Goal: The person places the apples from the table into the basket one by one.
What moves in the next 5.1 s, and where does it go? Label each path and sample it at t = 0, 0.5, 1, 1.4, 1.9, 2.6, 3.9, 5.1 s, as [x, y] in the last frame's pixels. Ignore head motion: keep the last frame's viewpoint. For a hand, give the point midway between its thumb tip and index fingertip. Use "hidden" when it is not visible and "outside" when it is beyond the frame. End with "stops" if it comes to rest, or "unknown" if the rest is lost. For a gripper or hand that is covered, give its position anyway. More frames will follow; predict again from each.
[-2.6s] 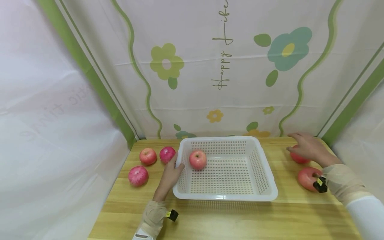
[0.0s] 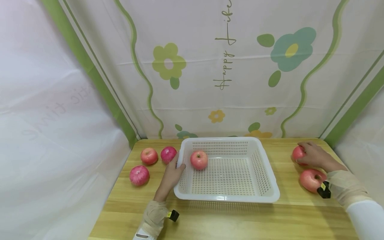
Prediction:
red apple: [301, 155] [301, 155] [301, 155] [301, 154] [301, 152] [299, 149] [291, 146] [282, 143]
right hand: [302, 153] [301, 153] [301, 152] [301, 151] [300, 150] [298, 148] [290, 146] [281, 144]

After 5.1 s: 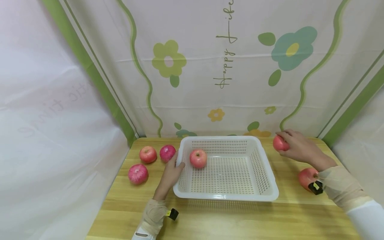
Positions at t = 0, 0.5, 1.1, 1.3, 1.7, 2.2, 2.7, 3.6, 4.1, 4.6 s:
red apple: [281, 143] [279, 142] [277, 142] [275, 142] [273, 141] [271, 142] [267, 143] [260, 144] [255, 146] [250, 147]
right hand: [280, 143] [278, 143] [276, 142] [274, 142] [271, 142] [268, 143] [264, 144] [258, 146] [252, 147] [247, 148]

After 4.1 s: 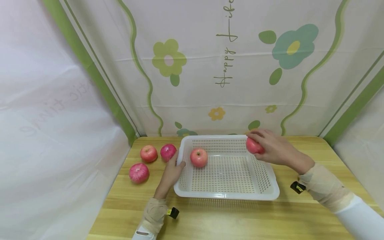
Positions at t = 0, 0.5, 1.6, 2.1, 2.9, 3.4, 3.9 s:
red apple: [256, 145] [250, 146] [240, 148] [236, 149] [229, 152] [224, 155] [221, 159]
right hand: [253, 146] [248, 147] [237, 149] [233, 151] [226, 155] [221, 159] [218, 163]

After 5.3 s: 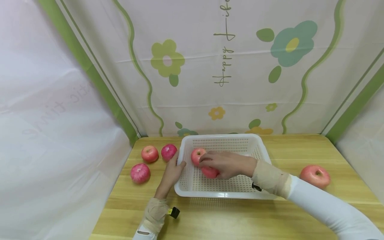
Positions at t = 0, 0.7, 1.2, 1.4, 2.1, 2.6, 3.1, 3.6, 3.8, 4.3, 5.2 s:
red apple: [211, 169] [205, 174] [202, 177] [201, 178] [199, 181] stops
right hand: [208, 174] [202, 180] [199, 182] [198, 183] [197, 187] [196, 187] [196, 186] [196, 183] [198, 181] [204, 176] [214, 170]

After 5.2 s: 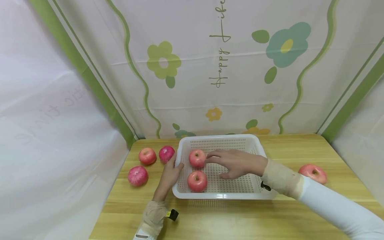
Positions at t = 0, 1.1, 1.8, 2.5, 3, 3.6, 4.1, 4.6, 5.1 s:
right hand: [212, 171] [231, 165] [244, 162] [255, 158] [264, 157] [279, 158] [290, 162] [301, 167] [308, 171]

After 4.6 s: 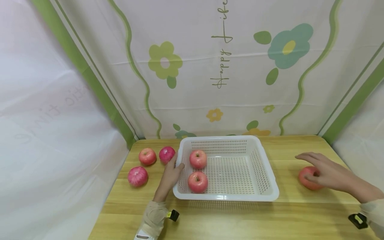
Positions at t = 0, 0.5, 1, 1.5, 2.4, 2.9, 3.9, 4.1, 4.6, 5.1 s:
large pinkish-red apple: [312, 178] [312, 178] [312, 178] [311, 178] [311, 178] [311, 177] [308, 172] [307, 171] [304, 167] [302, 162]
right hand: [302, 169] [309, 173] [309, 176] [307, 178] [308, 179] [307, 179] [304, 173] [303, 172] [301, 168] [299, 163]

